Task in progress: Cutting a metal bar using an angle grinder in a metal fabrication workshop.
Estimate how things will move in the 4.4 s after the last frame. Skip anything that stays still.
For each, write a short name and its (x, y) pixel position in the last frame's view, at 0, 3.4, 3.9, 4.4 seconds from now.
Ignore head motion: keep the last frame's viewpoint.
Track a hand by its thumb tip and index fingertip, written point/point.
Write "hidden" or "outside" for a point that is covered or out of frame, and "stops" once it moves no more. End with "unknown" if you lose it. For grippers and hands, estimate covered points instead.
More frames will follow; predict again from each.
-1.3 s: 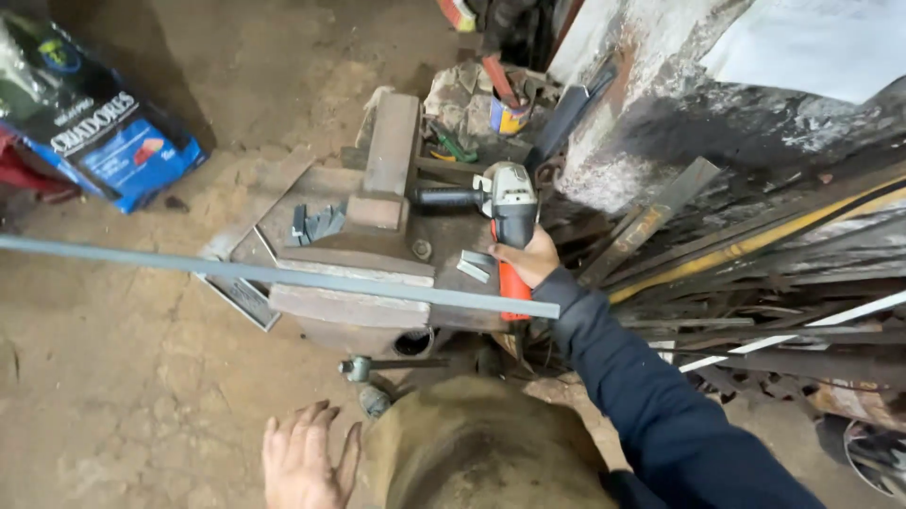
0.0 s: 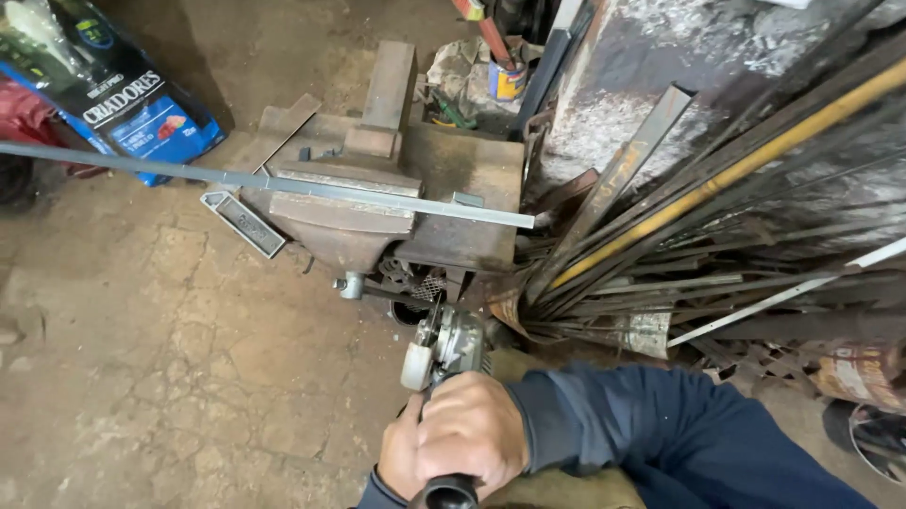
angle grinder: (453, 361) (475, 250) (476, 248) (472, 289)
right hand: (428, 489)/(444, 470) (433, 345)/(471, 322) (433, 347)/(475, 320) (468, 332)/(477, 316)

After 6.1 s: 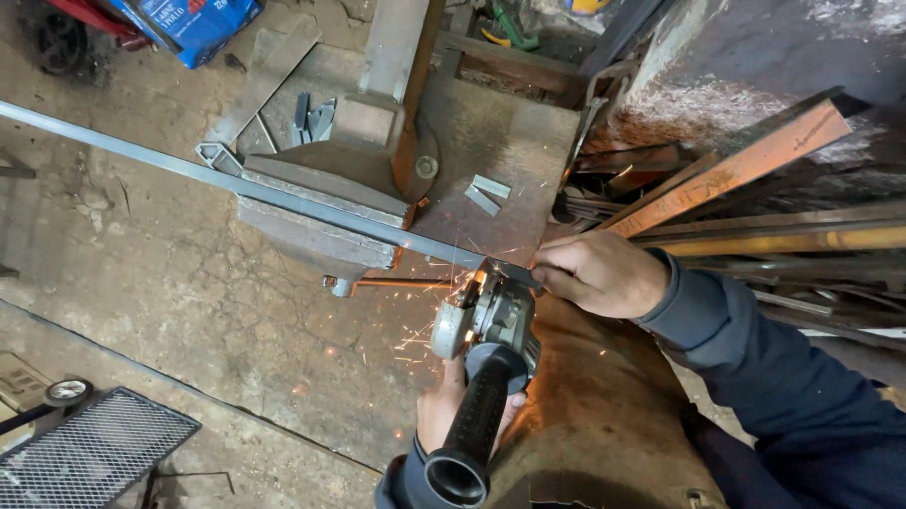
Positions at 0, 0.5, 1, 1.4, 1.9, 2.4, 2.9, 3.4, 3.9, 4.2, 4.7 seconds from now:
angle grinder: hidden hidden (495, 337) (498, 337) (512, 384) (496, 401) (464, 399) (600, 340) (599, 323) (599, 319) (588, 314)
small cut metal piece: hidden hidden hidden hidden (566, 284) (551, 273) (440, 219) stops
right hand: (540, 276)/(540, 274) (538, 282)/(540, 280) (539, 287)/(536, 280) (549, 286)/(546, 277) (579, 299)/(563, 277) (569, 278)/(573, 271) (494, 475)/(457, 400) (634, 394)/(630, 309) (642, 381)/(624, 288) (657, 383)/(639, 284) (643, 376)/(608, 280)

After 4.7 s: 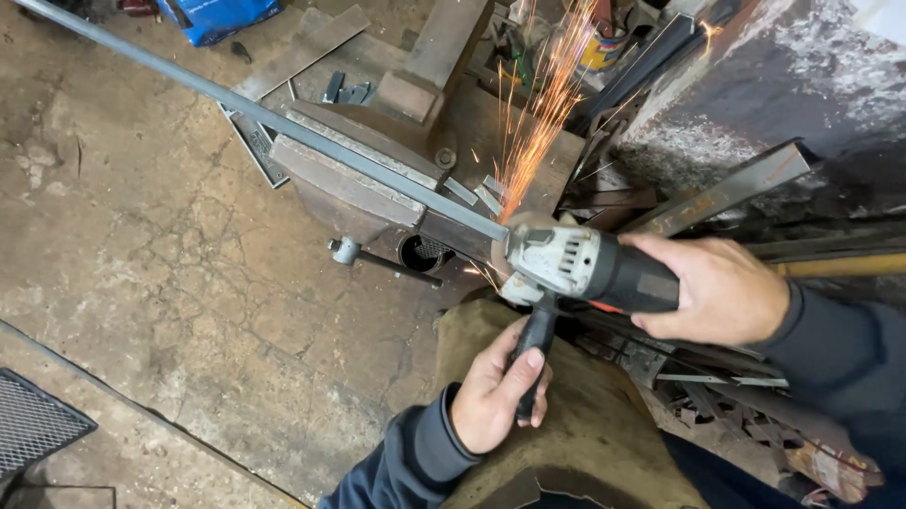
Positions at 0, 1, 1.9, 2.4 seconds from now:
angle grinder: (590, 266) (409, 333) (414, 294) (417, 291)
left hand: (533, 353)/(551, 322) (458, 419)/(452, 368) (403, 364)/(388, 307) (409, 367)/(391, 308)
right hand: (633, 326)/(609, 241) (464, 380)/(472, 332) (338, 371)/(365, 355) (329, 381)/(375, 354)

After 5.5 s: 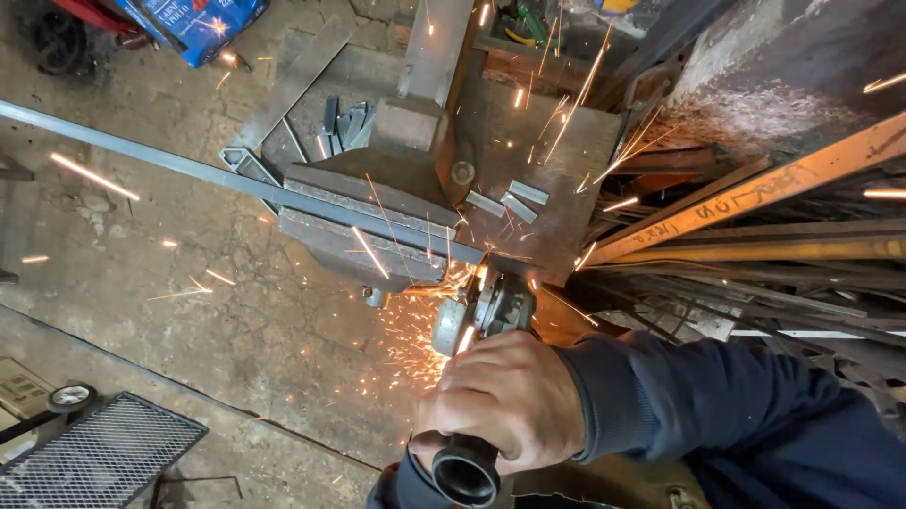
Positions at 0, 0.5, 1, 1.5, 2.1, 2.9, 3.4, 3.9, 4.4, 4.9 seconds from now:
angle grinder: (487, 322) (489, 315) (500, 381) (562, 467) (571, 440) (574, 436) (529, 415) (571, 376) (531, 187) (486, 156)
right hand: (421, 453)/(444, 428) (420, 450)/(441, 430) (455, 496)/(462, 495) (577, 443)/(568, 366) (646, 380)/(623, 285) (587, 371)/(604, 304) (527, 325)/(511, 323) (554, 346)/(566, 304) (523, 201)/(571, 169) (531, 261)/(565, 260)

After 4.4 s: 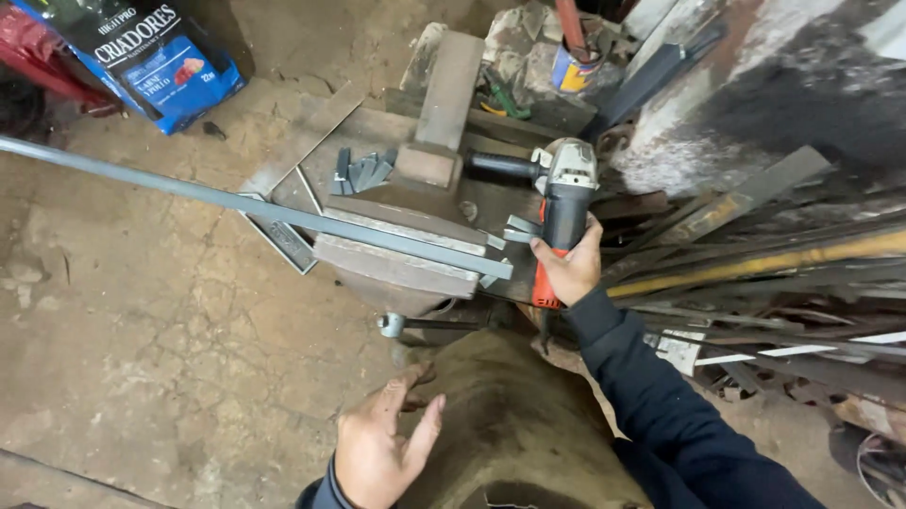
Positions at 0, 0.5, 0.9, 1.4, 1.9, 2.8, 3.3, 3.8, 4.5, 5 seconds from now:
long flat metal bar: (258, 206) (258, 206) (237, 185) (265, 160) (264, 186) (380, 227) (390, 229) (388, 226) (358, 220) (307, 208)
vise handle: (432, 324) (432, 324) (430, 315) (455, 282) (386, 269) (297, 280) (326, 295) (319, 289) (431, 315) (415, 333)
left hand: (437, 403)/(423, 367) (251, 318)/(241, 292) (208, 198)/(179, 166) (219, 163)/(181, 145) (220, 176)/(201, 174) (285, 209)/(256, 203) (296, 214)/(266, 207) (296, 210)/(267, 204) (299, 213)/(267, 204) (290, 219)/(261, 204)
right hand: (536, 238)/(574, 211) (546, 290)/(575, 289) (434, 323)/(461, 302) (483, 296)/(498, 298) (406, 326)/(426, 301) (198, 302)/(210, 266) (218, 310)/(224, 272) (264, 306)/(280, 282) (450, 311)/(463, 310) (439, 316)/(453, 314)

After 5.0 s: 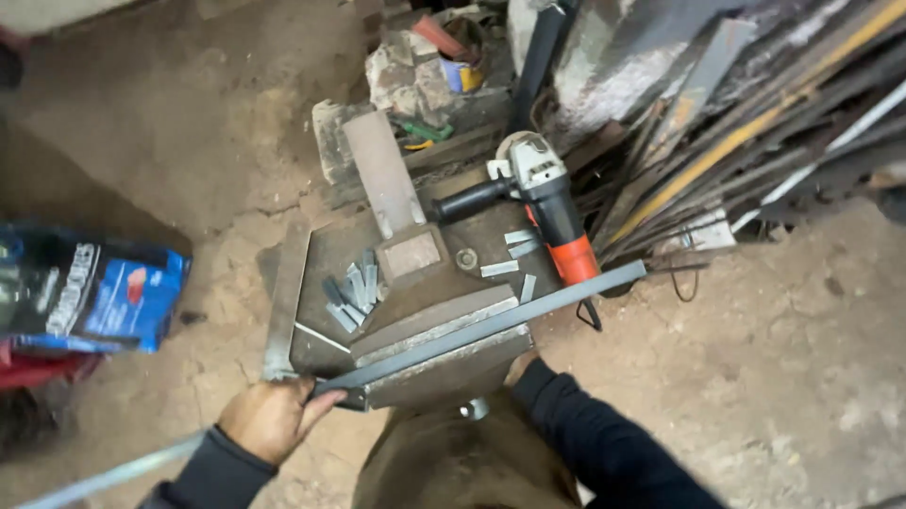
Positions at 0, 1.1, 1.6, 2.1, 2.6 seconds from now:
angle grinder: (552, 209) (575, 202) (716, 358) (674, 440) (700, 388)
long flat metal bar: (347, 380) (373, 385) stops
vise handle: (495, 396) (509, 378) stops
left hand: (338, 401)/(302, 405) (428, 471)/(381, 461) (770, 460)/(731, 395) (660, 476)/(617, 440) (668, 428)/(647, 407)
right hand: (502, 363)/(511, 351) (575, 232)/(569, 209) (791, 382)/(746, 355) outside outside/(842, 508)

